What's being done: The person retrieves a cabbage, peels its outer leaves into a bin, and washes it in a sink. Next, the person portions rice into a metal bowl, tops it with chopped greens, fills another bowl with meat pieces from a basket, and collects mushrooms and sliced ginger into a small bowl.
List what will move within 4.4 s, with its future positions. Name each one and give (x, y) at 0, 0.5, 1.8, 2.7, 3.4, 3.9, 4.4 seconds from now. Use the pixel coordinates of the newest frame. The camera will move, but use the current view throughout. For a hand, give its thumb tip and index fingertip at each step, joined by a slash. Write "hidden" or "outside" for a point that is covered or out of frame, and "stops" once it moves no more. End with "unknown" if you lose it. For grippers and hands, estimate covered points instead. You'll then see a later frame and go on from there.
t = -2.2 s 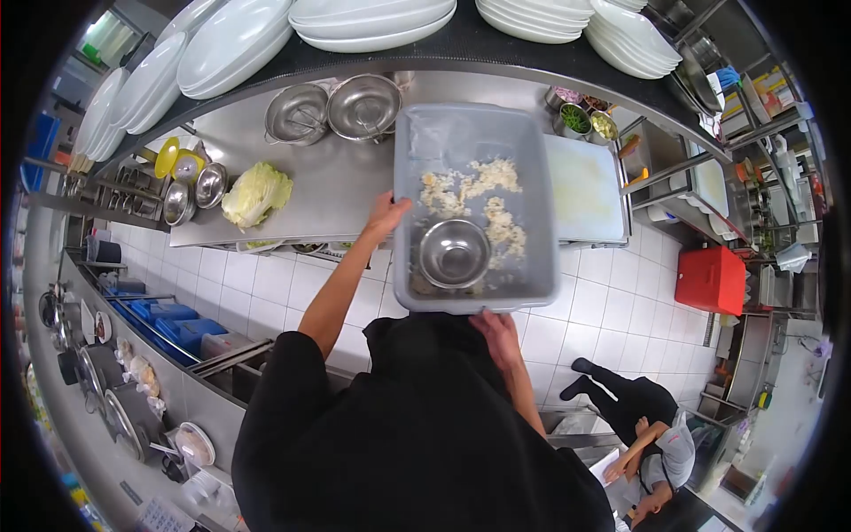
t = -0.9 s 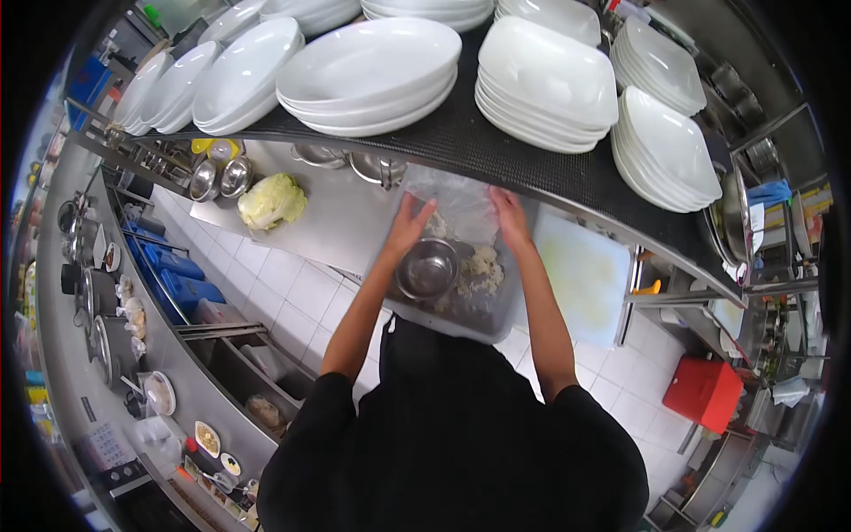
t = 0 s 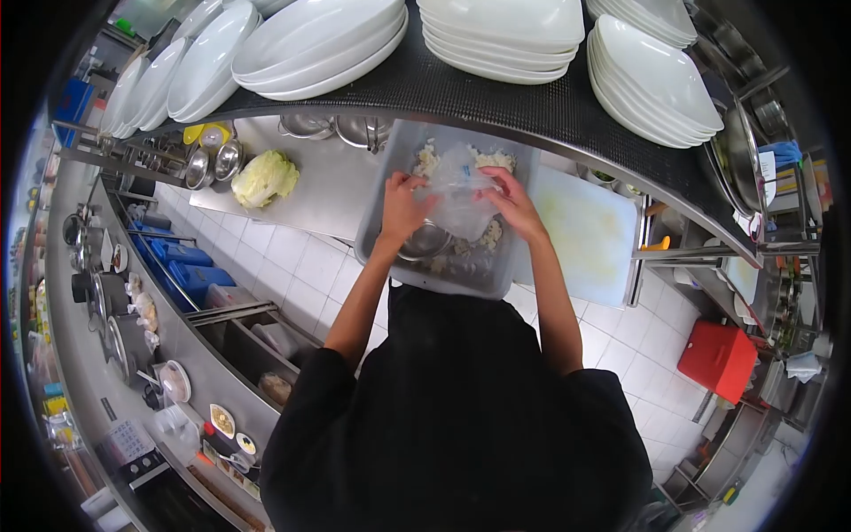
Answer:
steel portion bowl: (423, 238) (423, 238) (396, 148) (369, 188) (421, 204) (386, 196) (369, 193)
clear plastic bag: (459, 197) (448, 198) (471, 238) (444, 251) (479, 176) (478, 174) (484, 187)
left hand: (430, 193)/(421, 180) (477, 248)/(472, 247) (375, 159)/(377, 155) (348, 211)/(349, 201) (391, 217)/(385, 197) (356, 213)/(354, 198) (350, 213)/(348, 202)
right hand: (485, 195)/(485, 170) (464, 207)/(459, 192) (456, 224)/(454, 213) (439, 248)/(431, 243) (463, 179)/(468, 167) (474, 171)/(479, 164) (474, 198)/(477, 190)

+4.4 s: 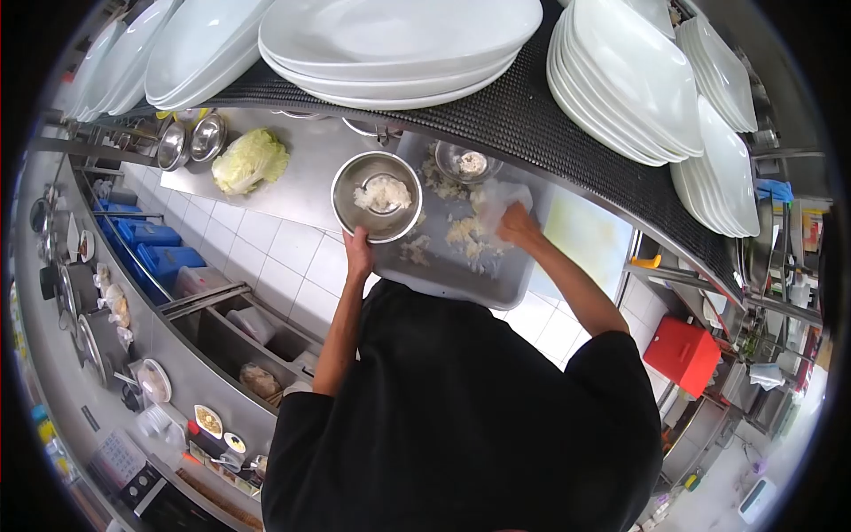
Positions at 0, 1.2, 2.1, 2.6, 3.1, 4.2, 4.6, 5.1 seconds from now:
steel portion bowl: (378, 197) (379, 193) (437, 209) (426, 207) (437, 202) (440, 217) (447, 220) (379, 213)
clear plastic bag: (503, 207) (414, 256) (486, 208) (490, 231) (513, 213) (517, 228) (538, 208) (473, 240)
left hand: (365, 228)/(361, 213) (364, 223)/(362, 208) (426, 230)/(402, 190) (419, 226)/(396, 185) (423, 222)/(416, 203) (425, 240)/(416, 204) (428, 242)/(420, 210) (363, 244)/(353, 214)
right hand: (491, 217)/(493, 207) (417, 246)/(416, 238) (476, 215)/(470, 199) (479, 234)/(480, 228) (498, 220)/(500, 210) (496, 232)/(495, 220) (513, 214)/(510, 203) (459, 250)/(459, 247)

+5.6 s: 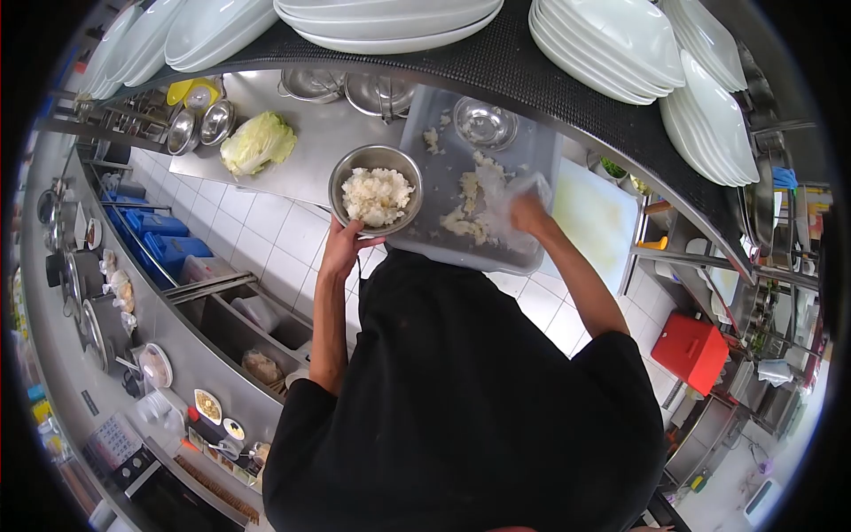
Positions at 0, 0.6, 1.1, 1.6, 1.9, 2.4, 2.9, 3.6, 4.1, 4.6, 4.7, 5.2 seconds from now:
steel portion bowl: (376, 190) (364, 198) (369, 188) (416, 177) (439, 191) (381, 158) (173, 105) (166, 100) (180, 106) (197, 115) (216, 121) (344, 170)
clear plastic bag: (516, 202) (445, 132) (480, 160) (509, 219) (531, 193) (522, 182) (487, 222) (463, 227) (461, 224) (500, 211) (500, 216) (501, 209)
left hand: (362, 222)/(357, 197) (357, 234)/(344, 210) (355, 217)/(348, 195) (399, 210)/(393, 181) (421, 217)/(415, 183) (361, 185)/(353, 159) (175, 115)/(168, 113) (166, 91)/(167, 94) (170, 97)/(176, 99) (187, 127)/(193, 124) (208, 141)/(215, 137) (316, 187)/(323, 173)
right hand: (505, 214)/(500, 210) (434, 136)/(437, 128) (470, 179)/(468, 174) (512, 220)/(512, 216) (517, 202)/(514, 198) (506, 207)/(511, 204) (495, 229)/(493, 225) (484, 234)/(490, 233) (471, 220)/(482, 217) (487, 223)/(505, 211) (489, 224)/(507, 213) (495, 212)/(502, 205)

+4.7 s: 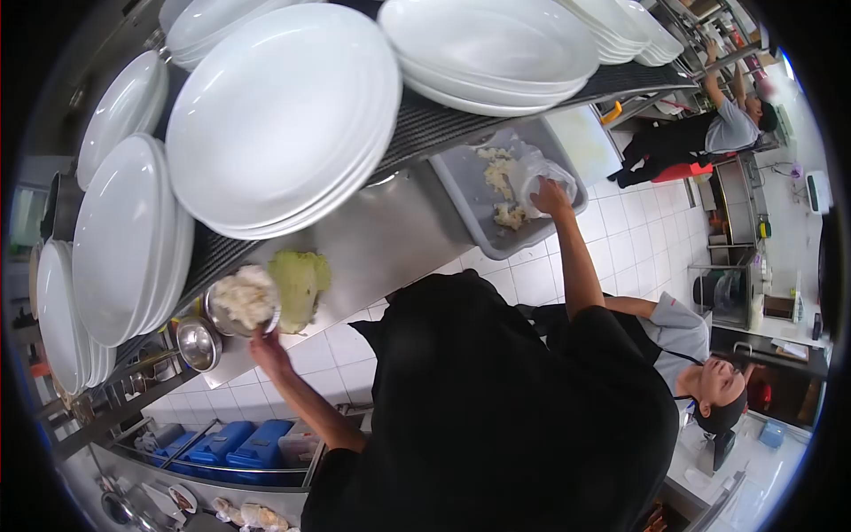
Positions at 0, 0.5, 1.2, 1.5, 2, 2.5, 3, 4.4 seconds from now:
gray plastic tub: (508, 184) (508, 184) (508, 184) (508, 184) (508, 184) (507, 172) (540, 215) (569, 242)
steel portion bowl: (243, 301) (430, 236) (491, 184) (505, 177) (459, 186) (411, 238) (397, 245) (497, 354)
clear plastic bag: (540, 180) (508, 179) (529, 150) (529, 165) (513, 194) (556, 328) stops
left hand: (256, 324)/(256, 315) (426, 267)/(412, 253) (488, 205)/(472, 197) (506, 195)/(487, 191) (468, 212)/(440, 205) (427, 253)/(400, 256) (411, 256)/(414, 256) (506, 368)/(496, 366)
right hand: (534, 192)/(536, 175) (518, 182)/(516, 173) (544, 158)/(538, 152) (557, 161)/(543, 141) (570, 188)/(558, 181) (543, 219)/(528, 220) (577, 307)/(571, 302) (589, 266)/(585, 265)

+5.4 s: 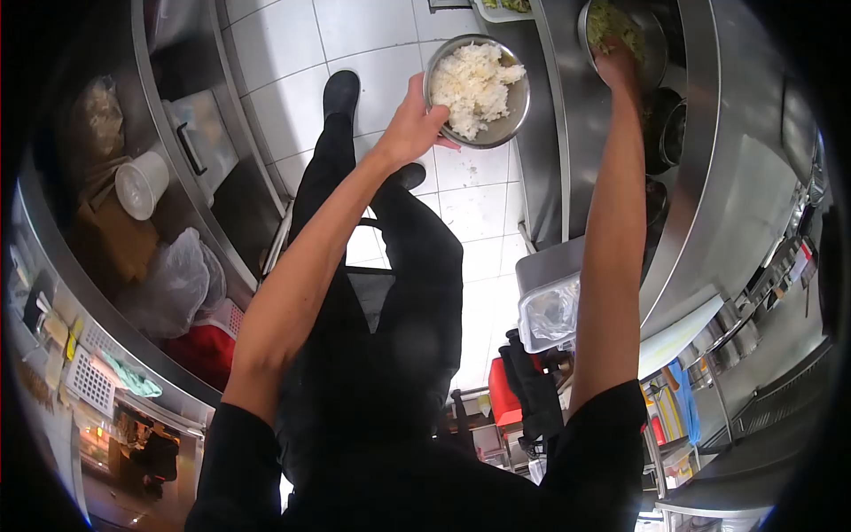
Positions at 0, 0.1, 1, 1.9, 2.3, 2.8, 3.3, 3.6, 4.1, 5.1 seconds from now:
steel portion bowl: (476, 90) (482, 80) (521, 73) (502, 104) (519, 106) (534, 111) (543, 126) (539, 137) (554, 150) (550, 126)
left hand: (447, 105)/(438, 79) (450, 98)/(442, 73) (488, 91)/(479, 70) (482, 119)/(473, 99) (492, 119)/(483, 100) (500, 122)/(495, 96) (503, 135)/(499, 108) (499, 142)/(498, 116) (517, 152)/(514, 125) (507, 130)/(505, 97)
right hand: (596, 44)/(608, 41) (590, 46)/(601, 42) (620, 111)/(627, 107) (616, 130)/(629, 129) (602, 117)/(607, 105) (599, 140)/(601, 133) (611, 186)/(623, 181) (610, 175)/(618, 171) (618, 189)/(624, 184) (610, 110)/(619, 100)

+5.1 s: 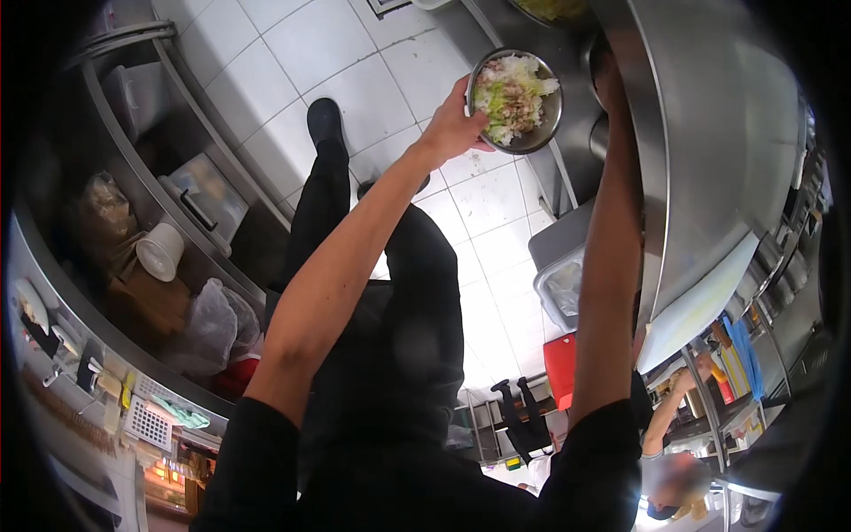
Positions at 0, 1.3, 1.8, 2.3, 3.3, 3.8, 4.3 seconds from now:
steel portion bowl: (515, 101) hidden (797, 332) hidden hidden hidden hidden
left hand: (487, 115)/(478, 81) (745, 353)/(753, 256) (765, 258)/(765, 234) unknown
right hand: (604, 61)/(611, 48) (736, 428)/(748, 420) (764, 330)/(774, 323) (747, 372)/(750, 359) (551, 326)/(528, 315) (571, 266)/(565, 254) (579, 303)/(568, 290)

